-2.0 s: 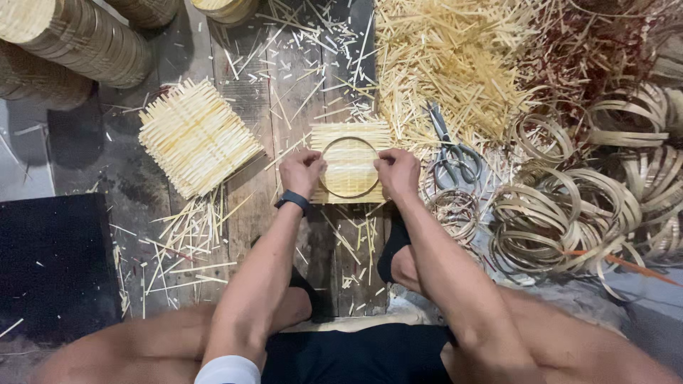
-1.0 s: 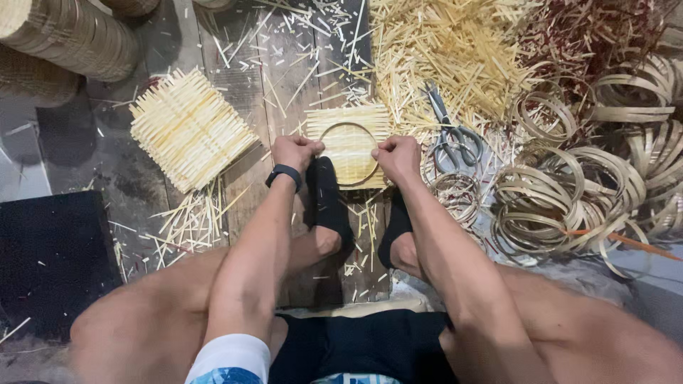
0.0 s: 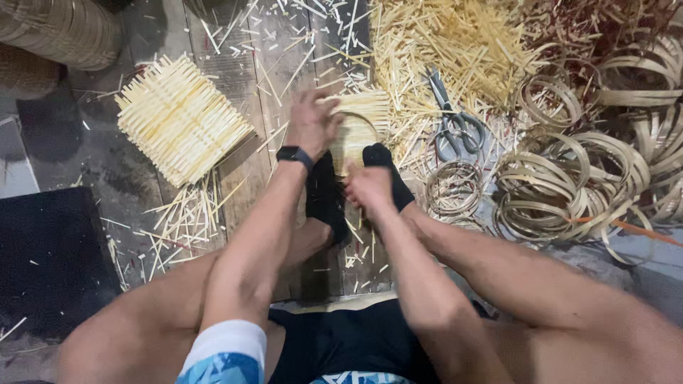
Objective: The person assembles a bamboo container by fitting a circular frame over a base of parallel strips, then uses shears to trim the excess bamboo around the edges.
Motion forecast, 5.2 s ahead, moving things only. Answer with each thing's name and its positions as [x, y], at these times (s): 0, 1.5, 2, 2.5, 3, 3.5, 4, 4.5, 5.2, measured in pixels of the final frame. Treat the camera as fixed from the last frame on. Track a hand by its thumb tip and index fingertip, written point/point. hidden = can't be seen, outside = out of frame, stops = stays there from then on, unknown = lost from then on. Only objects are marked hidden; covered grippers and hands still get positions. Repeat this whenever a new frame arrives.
grey metal shears: [451, 119] [451, 119] [451, 119] [451, 119] [451, 119] [445, 132] [417, 145] [407, 128] [414, 128]
woven bamboo mat: [353, 135] [340, 150] [341, 144] [365, 124] [343, 130] [358, 122] stops
thin bamboo ring: [350, 142] [340, 148] [341, 142] [362, 124] hidden hidden hidden hidden hidden
round wooden mold with block handle: hidden hidden hidden [356, 125] [346, 146] [357, 134] [358, 132] [363, 131] [357, 136]
left hand: [337, 117]/[333, 106] [313, 114]/[308, 115] [320, 117]/[309, 128] [352, 143]/[356, 127] [366, 157]/[334, 127] [371, 152]/[374, 120] [374, 146]/[352, 117] [375, 142]/[354, 112] [361, 150]/[363, 116]
right hand: [351, 162]/[352, 183] [329, 111]/[341, 122] [332, 97]/[338, 98] [491, 150]/[496, 140] [440, 182]/[455, 179] [446, 158]/[450, 147] [415, 160]/[430, 146] [414, 141]/[432, 128] [422, 134]/[437, 127]

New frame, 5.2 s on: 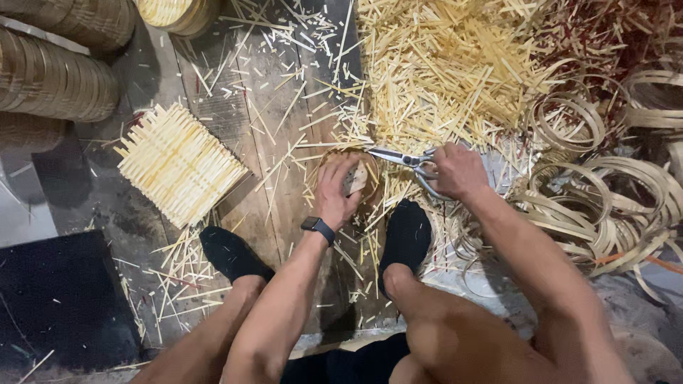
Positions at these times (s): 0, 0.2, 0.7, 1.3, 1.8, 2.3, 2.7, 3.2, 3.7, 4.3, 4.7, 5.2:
grey metal shears: [414, 163] [399, 160] [401, 160] [400, 162] [405, 163] [397, 163] [398, 162] [394, 163] [399, 168] [445, 141] stops
thin bamboo ring: hidden hidden hidden hidden hidden [340, 175] [342, 176] [347, 178] [346, 182] [351, 182] [354, 187] [353, 195]
round wooden mold with block handle: [350, 178] [351, 179] [349, 175] [344, 177] [344, 177] [343, 177] [345, 178] [349, 179] [348, 184] [354, 188] [356, 188] [355, 193]
left hand: [354, 191]/[355, 157] [356, 196]/[364, 162] [362, 197]/[367, 171] [356, 188]/[329, 157] [347, 193]/[334, 159] [359, 182]/[328, 161] [362, 188]/[339, 155] [359, 200]/[365, 166] [353, 206]/[366, 173] [338, 162]/[337, 157] [338, 162]/[338, 159] [335, 208]/[336, 196]
right hand: [425, 168]/[442, 159] [411, 172]/[431, 157] [415, 171]/[431, 156] [420, 165]/[429, 156] [423, 171]/[435, 157] [406, 175]/[427, 159] [409, 172]/[431, 155] [409, 174]/[430, 156] [414, 178]/[428, 165] [400, 175]/[407, 160] [373, 173]/[375, 175] [382, 191]/[385, 192]

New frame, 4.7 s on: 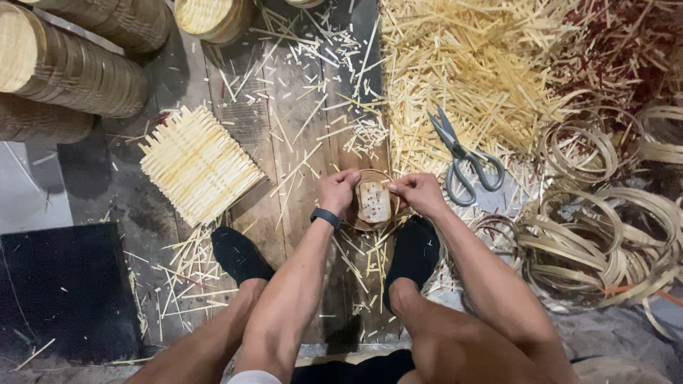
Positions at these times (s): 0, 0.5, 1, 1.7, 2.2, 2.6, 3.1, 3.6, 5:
woven bamboo mat: hidden hidden hidden [373, 191] outside outside stops
thin bamboo ring: [371, 199] [369, 208] [370, 206] [376, 192] outside outside stops
round wooden mold with block handle: [372, 201] [371, 206] [375, 203] [386, 210] [407, 201] [370, 199] [362, 188] hidden hidden
woven bamboo mat: [202, 164] [202, 164] [202, 164] [202, 164] [202, 164] [202, 164] [203, 154] [354, 185] [367, 186]
left hand: [357, 173]/[357, 171] [351, 218]/[352, 207] [355, 207]/[356, 192] [361, 181]/[369, 177] [294, 105]/[298, 91] [352, 186]/[347, 178] [244, 189]/[234, 172] [365, 230]/[369, 214] [300, 171]/[287, 160]
right hand: [391, 187]/[393, 190] [398, 206]/[402, 207] [400, 204]/[399, 207] [378, 220]/[391, 205] [412, 206]/[413, 199] [395, 194]/[391, 189] [396, 195]/[392, 197] [404, 189]/[399, 187] [602, 186]/[605, 186]

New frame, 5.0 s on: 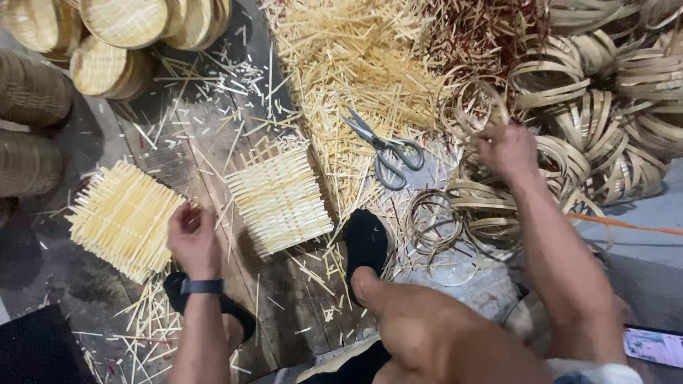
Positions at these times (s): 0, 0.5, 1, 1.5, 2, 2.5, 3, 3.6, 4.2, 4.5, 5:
woven bamboo mat: [280, 199] [280, 199] [280, 199] [280, 199] [280, 199] [280, 199] [280, 199] [280, 199] [280, 199] [280, 199] [286, 185]
thin bamboo ring: [480, 109] [340, 233] [310, 292] [263, 227] [274, 218] [273, 211] [288, 199] stops
left hand: [211, 207]/[195, 201] [299, 189]/[314, 173] [239, 196]/[265, 244] [193, 202]/[214, 208] [222, 187]/[240, 202] [217, 185]/[240, 193] [256, 199]/[251, 196] [258, 197]/[253, 194] [263, 198]/[256, 195] [263, 202]/[257, 200] [282, 169]/[280, 160]
right hand: [470, 141]/[472, 141] [337, 225]/[335, 197] [281, 268]/[270, 265] [301, 183]/[290, 198] [301, 180]/[308, 210] [310, 182]/[307, 209] [312, 181]/[315, 175] [310, 179]/[315, 173] [314, 182]/[318, 176] [312, 185]/[317, 178] [298, 215]/[304, 231]

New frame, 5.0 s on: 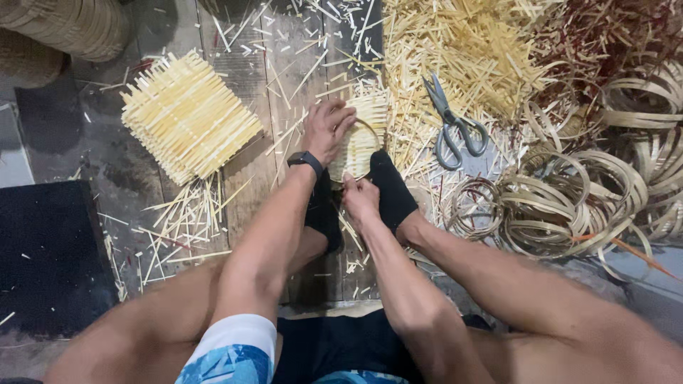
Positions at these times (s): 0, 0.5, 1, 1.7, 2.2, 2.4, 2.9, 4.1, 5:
grey metal shears: [451, 123] [451, 123] [451, 123] [451, 123] [442, 134] [428, 136] [427, 162] [397, 150] [394, 151]
woven bamboo mat: [356, 137] [356, 139] [339, 128] [339, 135] [357, 135] hidden hidden [352, 141] [350, 133]
thin bamboo ring: [351, 149] [349, 153] [338, 141] [337, 143] [341, 152] [333, 152] [327, 150] [342, 154] [344, 157]
left hand: [353, 121]/[353, 113] [348, 120]/[349, 115] [336, 106]/[338, 106] [335, 120]/[327, 103] [346, 183]/[350, 172] [350, 167]/[327, 140] [351, 166]/[344, 129] [348, 178]/[348, 141] [343, 174]/[343, 145]
right hand: [346, 174]/[345, 192] [339, 182]/[341, 190] [356, 144]/[361, 150] [412, 89]/[414, 93] [444, 162]/[454, 149] [427, 164]/[444, 144] [418, 181]/[430, 180] [411, 157]/[423, 149] [409, 159]/[419, 151]

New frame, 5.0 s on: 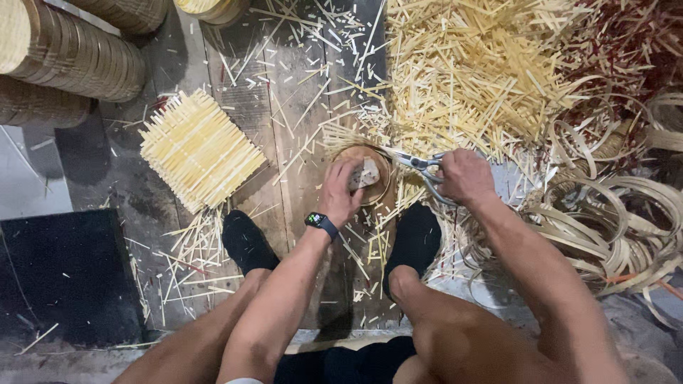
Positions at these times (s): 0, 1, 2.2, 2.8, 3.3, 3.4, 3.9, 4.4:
grey metal shears: [419, 164] [415, 164] [410, 165] [423, 157] [495, 219] [477, 211] [473, 103] [449, 132]
round wooden mold with block handle: [362, 173] [361, 179] [358, 182] [359, 185] [365, 172] [369, 171] [360, 178] [372, 183]
woven bamboo mat: [357, 158] [361, 175] hidden hidden hidden hidden hidden hidden
left hand: [361, 191]/[360, 162] [367, 204]/[377, 176] [357, 204]/[369, 168] [351, 208]/[378, 185] [385, 190]/[381, 157] [385, 192]/[382, 158] [350, 168]/[335, 147] [366, 147]/[362, 146]
right hand: [436, 173]/[448, 164] [432, 171]/[447, 160] [431, 171]/[442, 164] [444, 168]/[453, 167] [485, 232]/[495, 232] [479, 217]/[491, 219] [461, 121]/[482, 132] [392, 170]/[395, 172]

